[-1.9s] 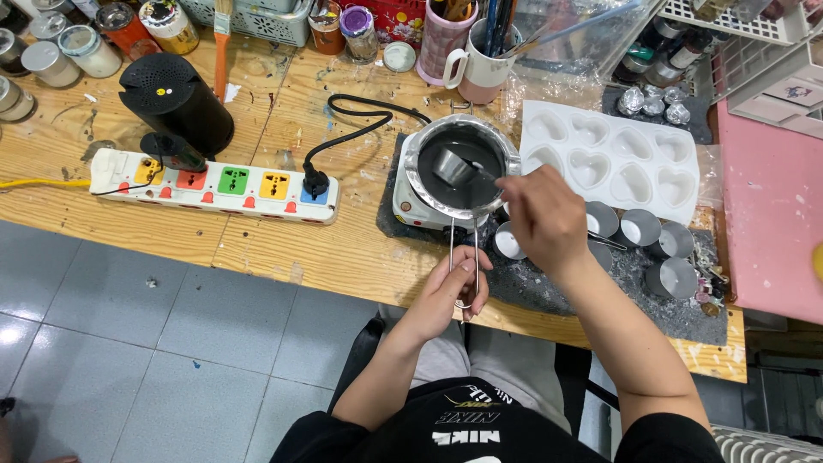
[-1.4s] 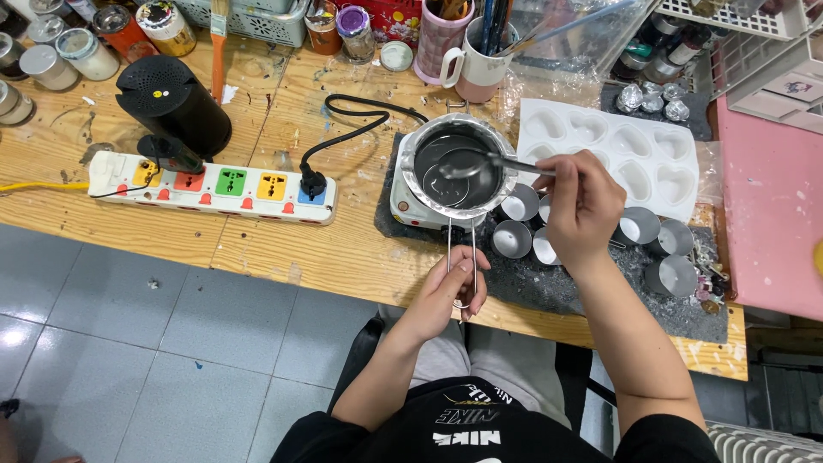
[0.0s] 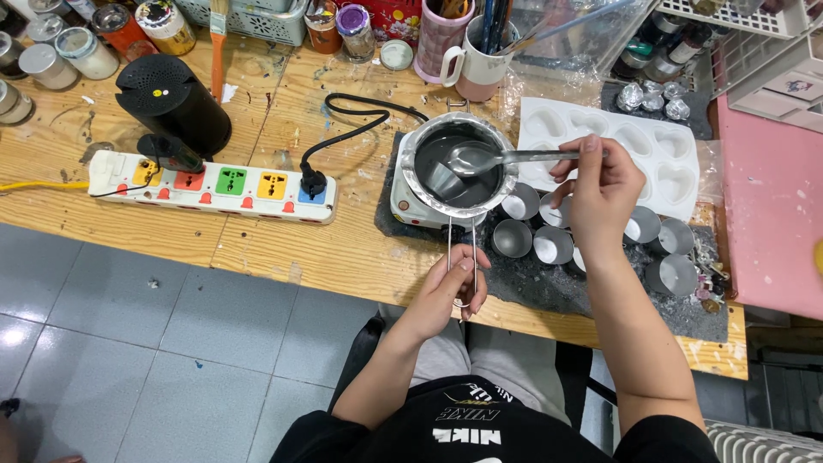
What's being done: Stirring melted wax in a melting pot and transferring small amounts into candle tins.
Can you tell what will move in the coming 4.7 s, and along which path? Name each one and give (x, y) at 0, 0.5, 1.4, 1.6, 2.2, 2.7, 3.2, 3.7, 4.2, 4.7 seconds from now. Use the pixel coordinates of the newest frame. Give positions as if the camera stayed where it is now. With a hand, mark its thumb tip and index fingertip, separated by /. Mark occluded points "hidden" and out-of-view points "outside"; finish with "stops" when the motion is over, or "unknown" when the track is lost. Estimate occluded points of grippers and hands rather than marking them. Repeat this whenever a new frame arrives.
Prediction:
metal spoon: (508, 157) (470, 206) (474, 160) (484, 163) (500, 180) (492, 192) (487, 177) (501, 181) (503, 166) (479, 202)
small metal candle tin: (445, 181) (444, 174) (447, 159) (451, 166) (447, 187) (452, 190) (460, 173) (442, 182) (461, 166) (462, 173)
right hand: (591, 140)/(567, 150) (492, 239)/(489, 225) (497, 193)/(494, 183) (523, 169)/(512, 168) (553, 158)/(532, 171) (554, 194)/(537, 193) (517, 196)/(511, 194) (554, 162)/(531, 171) (563, 172)/(544, 174) (498, 247)/(495, 232)

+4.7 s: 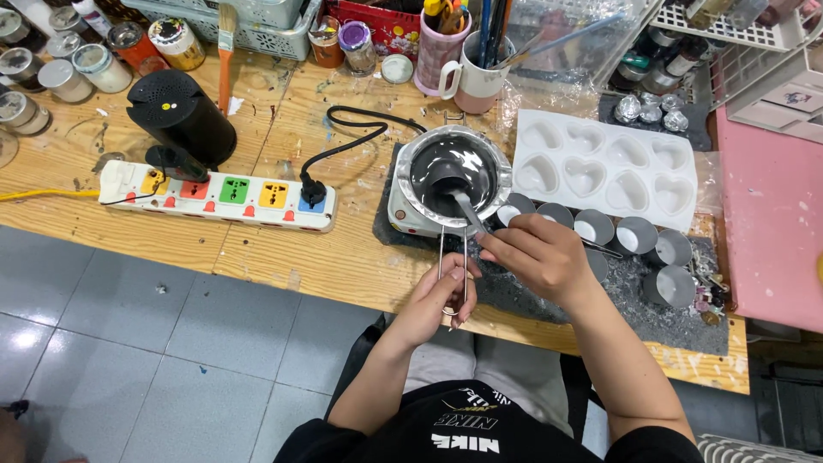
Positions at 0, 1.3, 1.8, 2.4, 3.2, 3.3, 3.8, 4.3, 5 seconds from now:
metal spoon: (465, 207) (487, 177) (494, 172) (492, 175) (496, 179) (495, 177) (477, 212) (472, 194) (476, 195)
small metal candle tin: (449, 179) (460, 172) (452, 179) (450, 189) (443, 185) (439, 185) (441, 184) (458, 162) (443, 187)
left hand: (459, 268)/(475, 277) (459, 266)/(475, 275) (460, 268)/(476, 276) (460, 267)/(475, 276) (452, 260)/(473, 274) (453, 250)/(474, 269) (463, 240)/(472, 258) stops
right hand: (485, 250)/(481, 235) (499, 219)/(499, 207) (532, 161)/(521, 166) (552, 154)/(533, 165) (535, 163)/(517, 171) (540, 162)/(521, 170) (503, 234)/(503, 225) (496, 230)/(498, 219) (501, 208)/(502, 204)

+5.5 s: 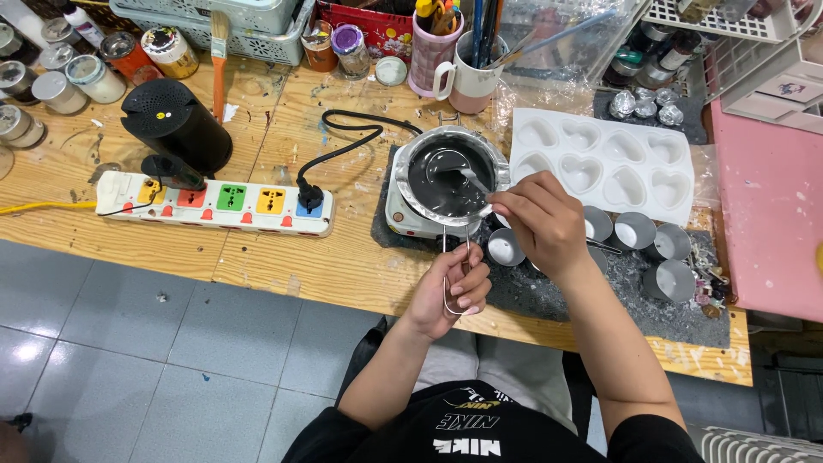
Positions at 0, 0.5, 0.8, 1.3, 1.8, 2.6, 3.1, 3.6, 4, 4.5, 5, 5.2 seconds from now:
metal spoon: (476, 181) (479, 181) (470, 185) (471, 177) (490, 175) (513, 161) stops
metal tweezers: (603, 247) (603, 247) (603, 247) (603, 247) (603, 247) (603, 247) (622, 240) (572, 209) (494, 189) (497, 199) (497, 216) (496, 215)
small metal candle tin: (447, 168) (450, 177) (438, 169) (444, 166) (452, 190) (461, 192) (461, 192) (461, 192) (461, 192) (472, 180) (466, 190) (466, 191)
right hand: (492, 204)/(492, 197) (503, 198)/(504, 194) (496, 201)/(493, 196) (493, 199)/(493, 192) (513, 197)/(512, 190) (616, 205)/(623, 192) (598, 244)/(607, 233) (560, 217)/(569, 209) (488, 194)/(493, 173) (517, 236)/(504, 221) (518, 251)/(506, 246) (517, 247)/(507, 245)

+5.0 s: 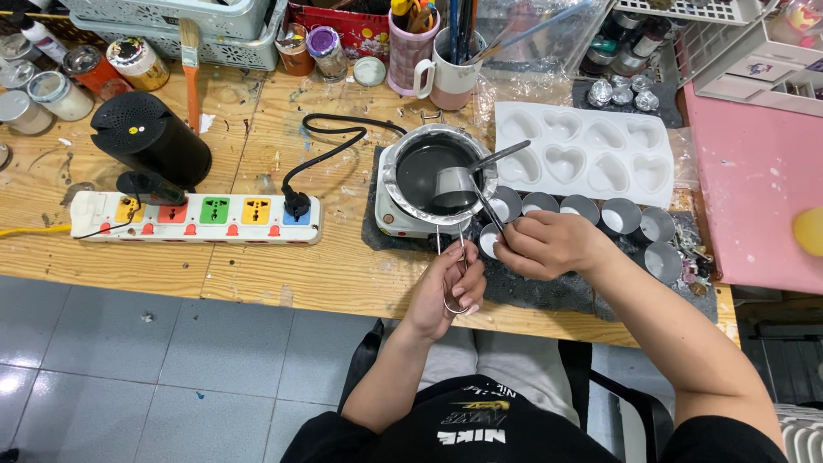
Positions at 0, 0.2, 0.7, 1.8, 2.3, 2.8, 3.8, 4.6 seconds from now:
metal tweezers: (490, 212) (489, 211) (491, 189) (445, 167) (468, 174) (509, 162) (495, 182) (496, 167)
small metal candle tin: (454, 186) (454, 188) (441, 179) (421, 174) (447, 162) (436, 169) stops
right hand: (508, 244)/(497, 240) (507, 241)/(498, 239) (490, 193)/(491, 183) (449, 177)/(449, 158) (475, 186)/(471, 172) (512, 166)/(518, 158) (499, 186)/(504, 172) (497, 164)/(495, 158)

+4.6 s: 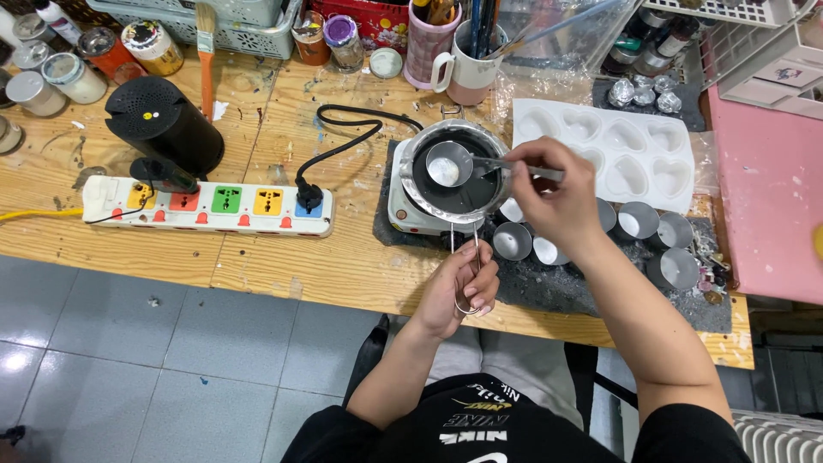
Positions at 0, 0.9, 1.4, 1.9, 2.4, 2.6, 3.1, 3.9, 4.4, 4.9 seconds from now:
steel melting pot with wire handle: (455, 172) (454, 172) (453, 171) (453, 170) (451, 170) (454, 169) (463, 166) (465, 172) (460, 171) (487, 186)
metal tweezers: (519, 168) (503, 208) (512, 221) (514, 223) (571, 191) (594, 193) (745, 293) (753, 329) (754, 321) (603, 211)
small metal candle tin: (449, 165) (467, 185) (472, 197) (476, 197) (504, 170) (522, 177) (681, 253) (690, 279) stops
small metal candle tin: (674, 270) (674, 270) (674, 270) (674, 270) (674, 270) (674, 270) (674, 270) (674, 270) (692, 269) (530, 193)
left hand: (470, 246)/(482, 263) (467, 245)/(480, 262) (467, 245)/(479, 260) (466, 245)/(478, 260) (466, 246)/(478, 260) (464, 246)/(476, 262) (471, 243)/(481, 259) (465, 245)/(476, 259) (462, 244)/(474, 259) (484, 260)/(504, 271)
right hand: (513, 163)/(512, 157) (529, 245)/(504, 231) (532, 254)/(513, 243) (531, 255)/(517, 246) (569, 188)/(565, 184) (595, 187)/(589, 184) (742, 280)/(740, 277) (758, 322)/(784, 322) (759, 316)/(780, 318) (598, 204)/(607, 194)

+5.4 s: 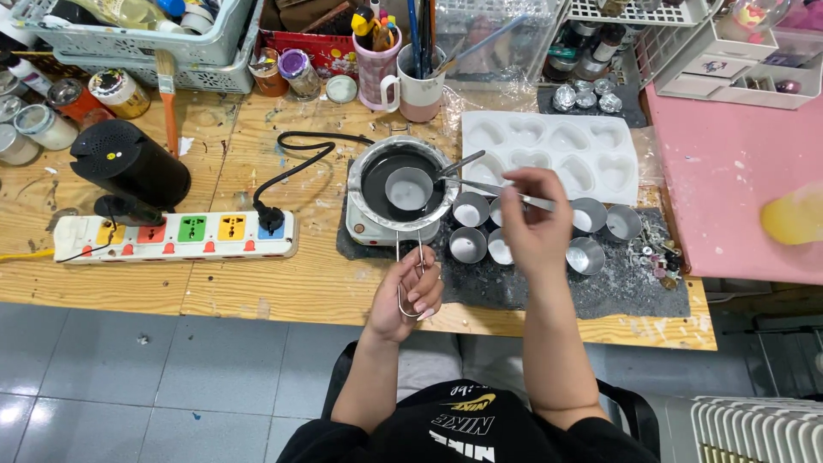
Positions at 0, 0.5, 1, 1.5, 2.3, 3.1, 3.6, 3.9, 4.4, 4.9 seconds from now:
steel melting pot with wire handle: (403, 184) (392, 184) (389, 186) (385, 188) (382, 187) (381, 186) (378, 186) (378, 185) (380, 184) (385, 184)
metal tweezers: (507, 194) (519, 231) (492, 201) (443, 187) (445, 171) (433, 173) (433, 184) (437, 179) (434, 181) (445, 189)
right hand: (507, 189)/(510, 177) (511, 234)/(516, 225) (505, 204)/(500, 196) (443, 186)/(441, 178) (454, 169)/(452, 162) (443, 173)/(445, 169) (437, 186)/(436, 181) (448, 182)/(440, 174) (447, 188)/(439, 180) (444, 197)/(435, 186)

